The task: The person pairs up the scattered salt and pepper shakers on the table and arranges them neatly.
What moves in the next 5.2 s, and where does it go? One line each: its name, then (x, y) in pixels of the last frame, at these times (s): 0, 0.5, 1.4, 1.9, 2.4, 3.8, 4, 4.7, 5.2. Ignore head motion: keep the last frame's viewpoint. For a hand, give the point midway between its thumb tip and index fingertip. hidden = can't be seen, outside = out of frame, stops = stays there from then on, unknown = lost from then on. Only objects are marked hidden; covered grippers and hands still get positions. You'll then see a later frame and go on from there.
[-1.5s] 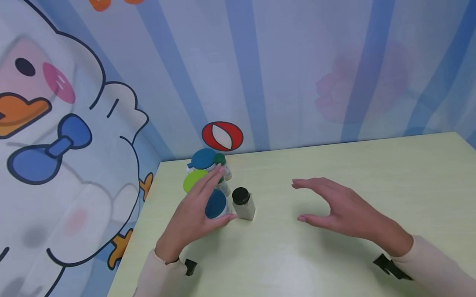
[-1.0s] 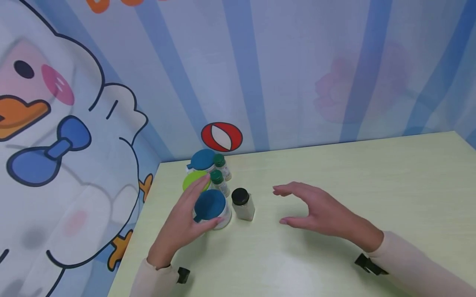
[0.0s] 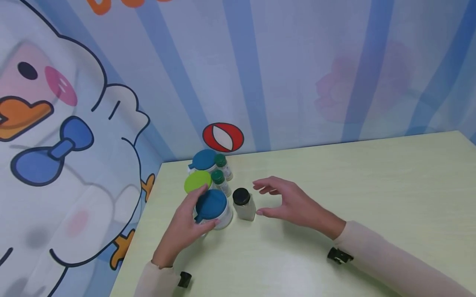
white jar with blue lid: (213, 209) (215, 209) (221, 213) (222, 214) (222, 214) (249, 207) (253, 206) (276, 204) (297, 205)
shaker with black cap: (244, 204) (244, 204) (245, 206) (246, 208) (246, 207) (292, 207) (298, 205) (329, 206) (353, 207)
left hand: (215, 197) (215, 199) (220, 203) (221, 204) (221, 204) (247, 196) (251, 196) (272, 194) (291, 197)
right hand: (253, 194) (245, 194) (240, 200) (241, 201) (241, 202) (283, 199) (289, 198) (318, 199) (340, 198)

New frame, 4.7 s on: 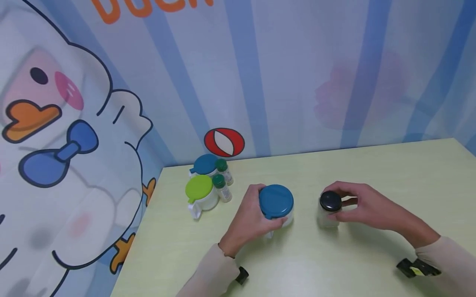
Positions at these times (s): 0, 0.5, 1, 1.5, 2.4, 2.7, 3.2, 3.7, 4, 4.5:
white jar with blue lid: (277, 206) (297, 208) (316, 208) (332, 204) (354, 203) (360, 203) (370, 204) (376, 205) (381, 206) (382, 207)
shaker with black cap: (329, 209) (352, 210) (376, 208) (391, 206) (403, 206) (405, 206) (408, 206) (412, 208) stops
left hand: (272, 197) (291, 200) (309, 201) (323, 198) (343, 197) (348, 195) (357, 196) (362, 197) (366, 198) (367, 199)
right hand: (318, 202) (339, 202) (361, 199) (374, 198) (388, 198) (389, 198) (390, 198) (394, 199) stops

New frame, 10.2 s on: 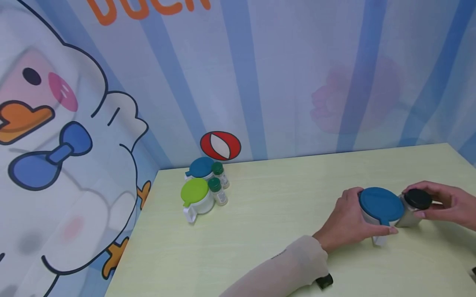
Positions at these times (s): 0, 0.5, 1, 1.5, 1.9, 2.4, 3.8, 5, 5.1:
left hand: (367, 203) (353, 197) (326, 193) (302, 193) (284, 191) (263, 190) (215, 185) (196, 182) (197, 182)
right hand: (393, 197) (379, 183) (362, 173) (335, 180) (315, 183) (292, 185) (258, 184) (239, 182) (236, 182)

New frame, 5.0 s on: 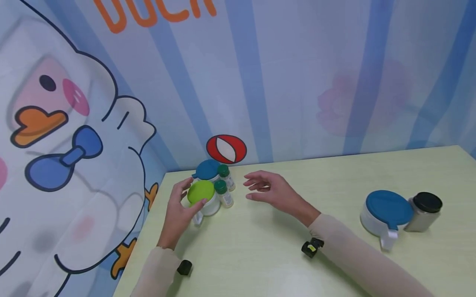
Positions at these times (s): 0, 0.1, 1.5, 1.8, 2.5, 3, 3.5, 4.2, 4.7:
white jar with lime green lid: (204, 197) (204, 197) (210, 201) stops
left hand: (202, 184) (203, 184) (209, 192) (210, 193) stops
right hand: (244, 184) (242, 184) (227, 185) stops

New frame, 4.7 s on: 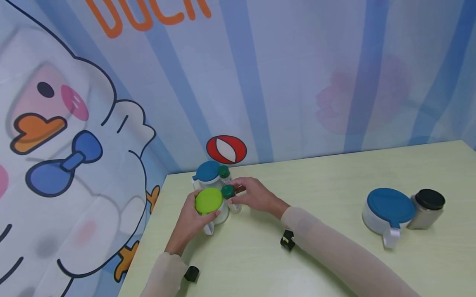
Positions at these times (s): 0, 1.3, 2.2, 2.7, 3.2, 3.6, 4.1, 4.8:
white jar with lime green lid: (212, 205) (212, 205) (214, 203) (220, 201) (230, 196) (238, 195) (249, 195) (262, 196)
small shaker with green cap: (231, 198) (231, 197) (238, 196) (252, 191) (267, 187) (279, 187) (293, 190) (310, 196)
left hand: (212, 196) (212, 196) (215, 194) (221, 191) (230, 187) (238, 186) (250, 187) (260, 188)
right hand: (227, 190) (226, 189) (232, 189) (245, 184) (260, 180) (271, 180) (285, 183) (301, 186)

